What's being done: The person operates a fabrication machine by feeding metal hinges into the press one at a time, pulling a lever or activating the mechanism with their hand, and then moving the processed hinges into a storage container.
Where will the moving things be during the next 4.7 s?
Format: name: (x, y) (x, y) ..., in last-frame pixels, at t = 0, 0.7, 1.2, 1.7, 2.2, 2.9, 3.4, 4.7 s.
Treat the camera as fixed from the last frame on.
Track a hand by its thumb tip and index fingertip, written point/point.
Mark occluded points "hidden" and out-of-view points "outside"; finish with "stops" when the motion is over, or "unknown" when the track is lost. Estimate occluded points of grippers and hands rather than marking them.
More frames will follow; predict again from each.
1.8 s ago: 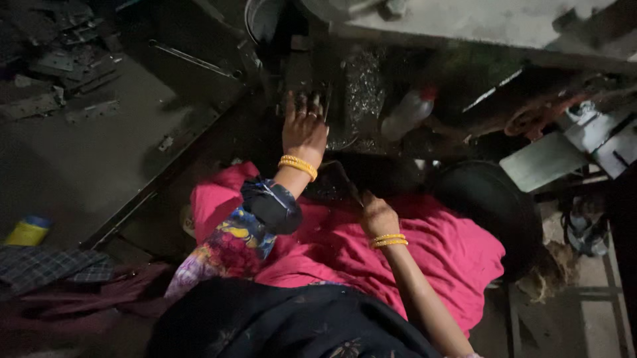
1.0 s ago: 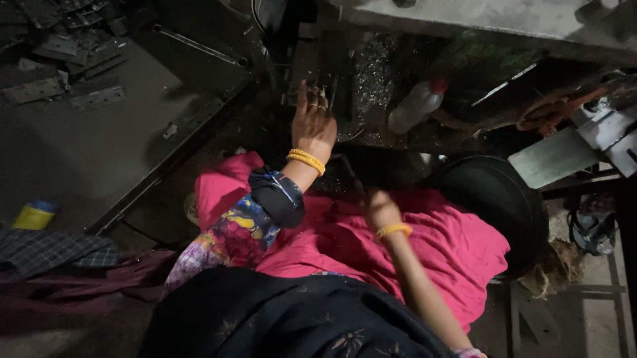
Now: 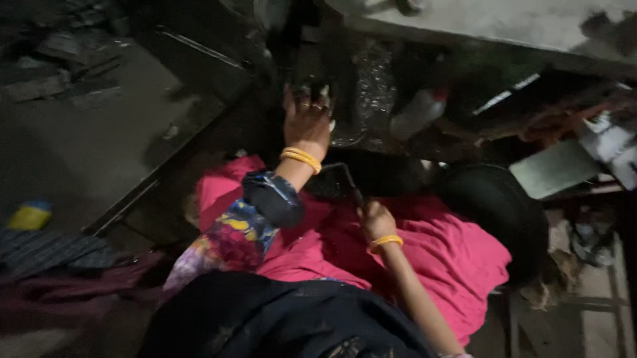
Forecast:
bent metal machine lever: (353, 185) (357, 173) (357, 176) (361, 179) (358, 168) (358, 172) (361, 169) (353, 177)
metal hinge: (310, 89) (317, 71) (315, 71) hidden hidden hidden hidden hidden
metal hinge: (171, 132) (171, 132) (171, 132) (171, 132) (183, 117) (178, 102) (329, 110) (308, 89)
left hand: (334, 121)/(333, 89) (332, 89)/(332, 73) (330, 90)/(326, 75) (310, 104)/(307, 77) (205, 122)/(184, 107) (202, 104)/(201, 95) (341, 127)/(341, 104) (335, 112)/(328, 84)
right hand: (358, 209)/(370, 208) (372, 195)/(377, 198) (370, 197)/(373, 190) (376, 202)/(383, 186) (363, 176)/(378, 169) (361, 183)/(376, 178) (364, 188)/(378, 166) (372, 198)/(374, 196)

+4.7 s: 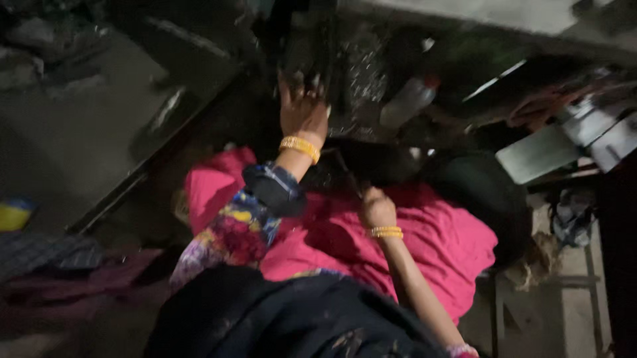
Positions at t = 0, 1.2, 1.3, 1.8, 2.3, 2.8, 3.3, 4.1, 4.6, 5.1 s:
bent metal machine lever: (348, 173) (345, 176) (348, 177) (346, 179) (351, 161) (350, 161) stops
metal hinge: (307, 85) (308, 60) (310, 67) (308, 60) (322, 109) (336, 83) (314, 95) (305, 80) (306, 82) (304, 75)
left hand: (331, 108)/(325, 80) (323, 84)/(320, 70) (323, 82)/(321, 60) (322, 77)/(322, 57) (326, 131)/(319, 119) (339, 101)/(329, 80) (336, 111)/(318, 94) (327, 104)/(326, 74) (327, 106)/(323, 80) (321, 96)/(329, 70)
right hand: (367, 194)/(369, 192) (351, 198)/(362, 194) (352, 199)/(363, 197) (354, 199)/(361, 197) (363, 170)/(366, 167) (356, 175)/(362, 170) (347, 187)/(363, 164) (355, 187)/(363, 180) (354, 182)/(365, 180) (363, 184)/(366, 183)

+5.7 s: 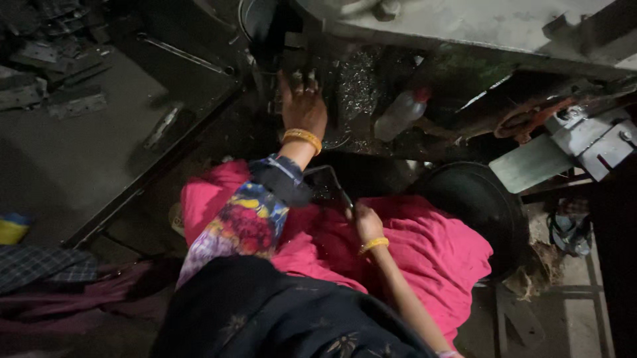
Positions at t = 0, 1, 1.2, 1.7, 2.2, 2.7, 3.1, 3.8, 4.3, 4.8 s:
bent metal machine lever: (340, 189) (349, 179) (350, 174) (348, 185) (340, 173) (339, 176) (344, 170) (341, 188) (339, 189) (345, 188)
metal hinge: (163, 126) (163, 126) (163, 126) (163, 126) (163, 126) (166, 133) (292, 95) (298, 97) (294, 93) (302, 83)
left hand: (318, 99)/(317, 82) (323, 93)/(323, 75) (323, 93)/(321, 74) (313, 92)/(307, 69) (185, 130)/(157, 99) (170, 140)/(153, 133) (287, 127)/(293, 117) (321, 124)/(311, 99) (320, 115)/(312, 90) (312, 101)/(314, 79)
right hand: (346, 209)/(357, 208) (367, 200)/(367, 196) (368, 200)/(369, 193) (361, 210)/(367, 204) (349, 176)/(364, 158) (348, 186)/(363, 184) (349, 181)/(364, 177) (350, 210)/(358, 205) stops

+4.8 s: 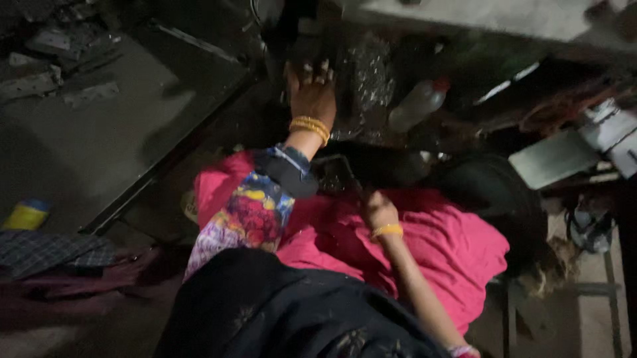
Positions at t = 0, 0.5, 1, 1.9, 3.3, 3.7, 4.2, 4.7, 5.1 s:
bent metal machine lever: (355, 179) (351, 177) (355, 170) (354, 169) (354, 176) (348, 180) (342, 155) (350, 164) (352, 164)
metal hinge: (315, 71) (317, 55) (317, 98) (314, 81) (321, 57) hidden hidden hidden hidden
metal hinge: (92, 93) (92, 93) (92, 93) (92, 93) (92, 93) (92, 93) (67, 101) (171, 113) (171, 113)
left hand: (324, 89)/(326, 67) (327, 75)/(328, 56) (338, 123)/(331, 105) (330, 102)/(324, 96) (335, 75)/(331, 54) (315, 99)/(314, 75) (100, 103)/(70, 86) (10, 87)/outside (55, 109)/(26, 86)
right hand: (359, 199)/(365, 194) (361, 201)/(371, 197) (348, 193)/(369, 178) (355, 191)/(365, 184) (370, 194)/(369, 193) (353, 200)/(362, 196) (364, 143)/(370, 152) (372, 151)/(381, 163) (370, 150)/(380, 159)

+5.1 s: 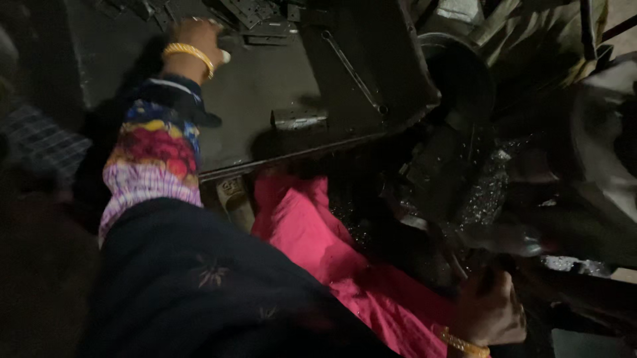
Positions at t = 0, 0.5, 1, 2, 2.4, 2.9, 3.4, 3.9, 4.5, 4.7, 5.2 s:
bent metal machine lever: (456, 265) (464, 265) (456, 263) (419, 257) (423, 250) (420, 253) (422, 253) (425, 249) (446, 256) stops
metal hinge: (211, 30) (336, 106) (447, 183) (452, 161) (459, 151) (456, 156) (455, 157) (456, 151) (447, 177) (446, 189) (447, 167)
metal hinge: hidden (295, 113) (309, 123) stops
left hand: (226, 57)/(217, 27) (323, 112)/(333, 102) (456, 217)/(458, 181) (457, 188)/(471, 170) (463, 177)/(474, 158) (460, 179)/(470, 159) (462, 177)/(475, 159) (457, 173)/(470, 156) (452, 211)/(458, 179) (455, 215)/(463, 199) (465, 202)/(465, 177)
right hand: (487, 267)/(489, 279) (474, 275)/(488, 279) (458, 276)/(472, 274) (418, 283)/(427, 290) (425, 283)/(429, 285) (428, 281)/(428, 285) (422, 283)/(427, 285) (435, 282)/(433, 276) (440, 277)/(457, 279) (438, 273)/(458, 278) (443, 275)/(453, 270)

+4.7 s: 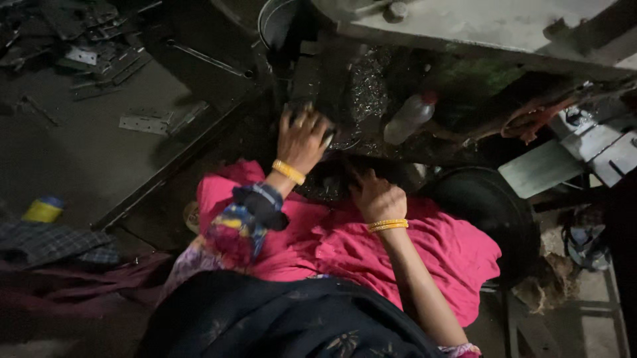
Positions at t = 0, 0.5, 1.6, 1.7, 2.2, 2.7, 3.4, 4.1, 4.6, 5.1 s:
bent metal machine lever: (353, 172) (354, 172) (356, 185) (354, 184) (351, 182) (355, 174) (353, 174) (347, 170) (347, 180) (349, 179)
metal hinge: (311, 115) (305, 98) (312, 92) (308, 92) (309, 90) (309, 83) hidden hidden hidden hidden
metal hinge: (144, 123) (144, 123) (144, 123) (144, 123) (144, 123) (144, 123) (125, 116) (141, 132) (120, 128) (312, 119)
left hand: (331, 131)/(328, 115) (335, 117)/(326, 97) (334, 116)/(328, 85) (333, 115)/(328, 85) (324, 104)/(326, 83) (324, 98)/(325, 78) (176, 111)/(177, 97) (157, 142)/(128, 125) (142, 144)/(126, 132) (317, 135)/(324, 112)
right hand: (352, 185)/(370, 180) (361, 184)/(368, 176) (359, 204)/(370, 206) (362, 202)/(373, 203) (360, 199)/(370, 199) (369, 200)/(380, 198) (358, 178)/(375, 164) (356, 177)/(368, 163) (355, 190)/(369, 182) (353, 189)/(365, 188)

